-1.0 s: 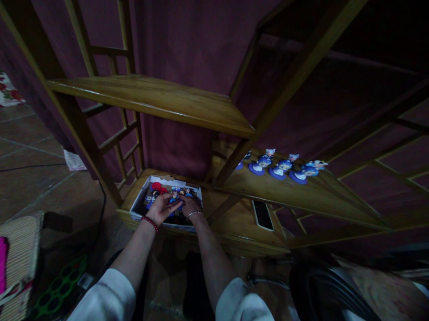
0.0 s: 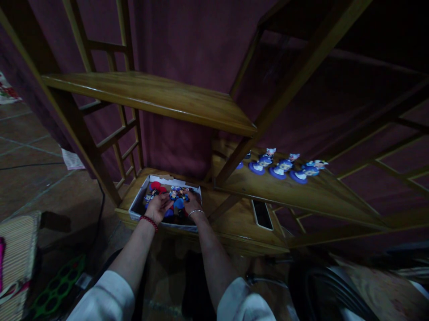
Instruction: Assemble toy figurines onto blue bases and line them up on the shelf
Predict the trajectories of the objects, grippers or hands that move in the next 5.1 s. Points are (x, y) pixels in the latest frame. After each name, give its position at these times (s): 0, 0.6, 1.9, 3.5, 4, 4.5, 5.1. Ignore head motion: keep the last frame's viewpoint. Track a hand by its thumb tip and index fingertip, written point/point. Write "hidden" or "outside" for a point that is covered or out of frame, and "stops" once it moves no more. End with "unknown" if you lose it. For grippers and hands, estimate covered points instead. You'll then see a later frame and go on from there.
white toy figurine on a light blue base: (180, 204) (179, 199) (180, 199) (178, 196) (182, 196) (179, 198) (184, 226)
left hand: (167, 197)/(167, 194) (173, 196)/(174, 195) (175, 198)/(174, 198) (174, 198)/(174, 195) (178, 201)/(177, 197) (175, 207)/(173, 198) (178, 243)/(174, 227)
right hand: (185, 201)/(181, 193) (181, 198)/(180, 193) (188, 197)/(186, 187) (181, 193)/(181, 191) (183, 195)/(183, 192) (180, 198)/(181, 194) (183, 234)/(185, 218)

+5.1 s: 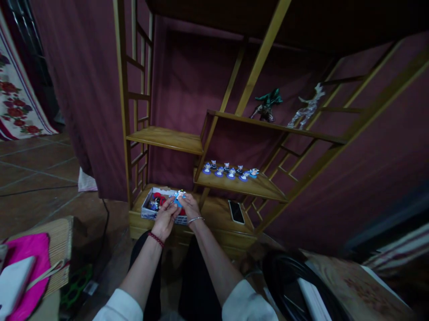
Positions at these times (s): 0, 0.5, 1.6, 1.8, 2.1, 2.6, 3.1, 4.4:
white toy figurine on a light blue base: (180, 197) (183, 209) (189, 214) (189, 215) (185, 210) (181, 205) stops
left hand: (177, 206)/(175, 198) (183, 218)/(181, 208) (184, 224)/(184, 218) (184, 224)/(184, 217) (181, 220)/(181, 214) (178, 212)/(176, 207) stops
right hand: (179, 197)/(180, 195) (182, 209)/(182, 204) (192, 216)/(192, 209) (190, 216)/(191, 209) (187, 211)/(188, 201) (182, 206)/(185, 198) (183, 203)/(185, 196) (183, 208)/(181, 201)

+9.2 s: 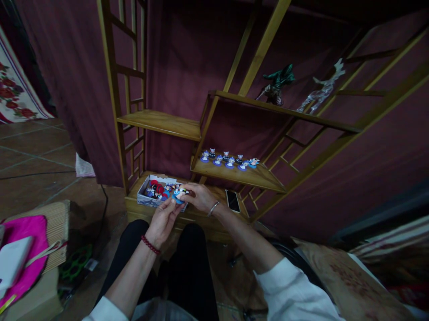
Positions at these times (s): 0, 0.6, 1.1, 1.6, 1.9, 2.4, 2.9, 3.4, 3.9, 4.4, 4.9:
white toy figurine on a light blue base: (180, 194) (182, 193) (184, 192) (184, 192) (184, 193) (185, 193) (187, 193) (188, 194) (189, 196) stops
left hand: (176, 200)/(179, 196) (177, 198)/(180, 194) (178, 197)/(180, 194) (180, 198)/(181, 195) (180, 199)/(181, 196) (182, 200)/(182, 196) (184, 201)/(184, 198) (186, 202)/(187, 198) stops
right hand: (179, 197)/(177, 192) (183, 196)/(179, 189) (184, 196)/(181, 189) (185, 195)/(182, 189) (185, 195)/(182, 189) (186, 196)/(183, 190) (188, 197)/(185, 190) (190, 198)/(186, 190) (190, 199)/(187, 191) (193, 196)/(189, 184) (195, 197)/(191, 190)

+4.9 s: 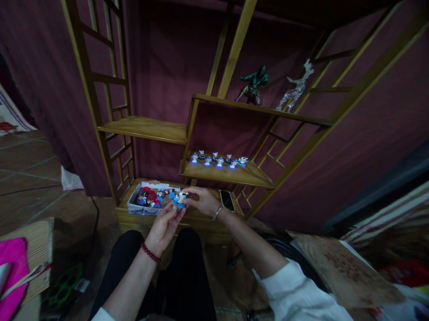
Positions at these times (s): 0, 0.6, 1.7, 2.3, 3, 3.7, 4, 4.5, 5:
white toy figurine on a light blue base: (180, 200) (186, 201) (189, 204) (191, 199) (207, 194) (221, 191) (226, 190) (240, 186) (250, 180)
left hand: (178, 207)/(177, 201) (185, 208)/(183, 201) (188, 211)/(187, 205) (188, 207)/(187, 200) (204, 202)/(203, 198) (218, 197)/(217, 192) (224, 194)/(221, 188) (236, 192)/(238, 184) (242, 189)/(247, 180)
right hand: (182, 202)/(179, 194) (187, 204)/(184, 197) (190, 207)/(187, 199) (192, 206)/(190, 187) (206, 205)/(205, 188) (218, 200)/(219, 187) (224, 198)/(224, 187) (237, 192)/(237, 184) (248, 185)/(249, 177)

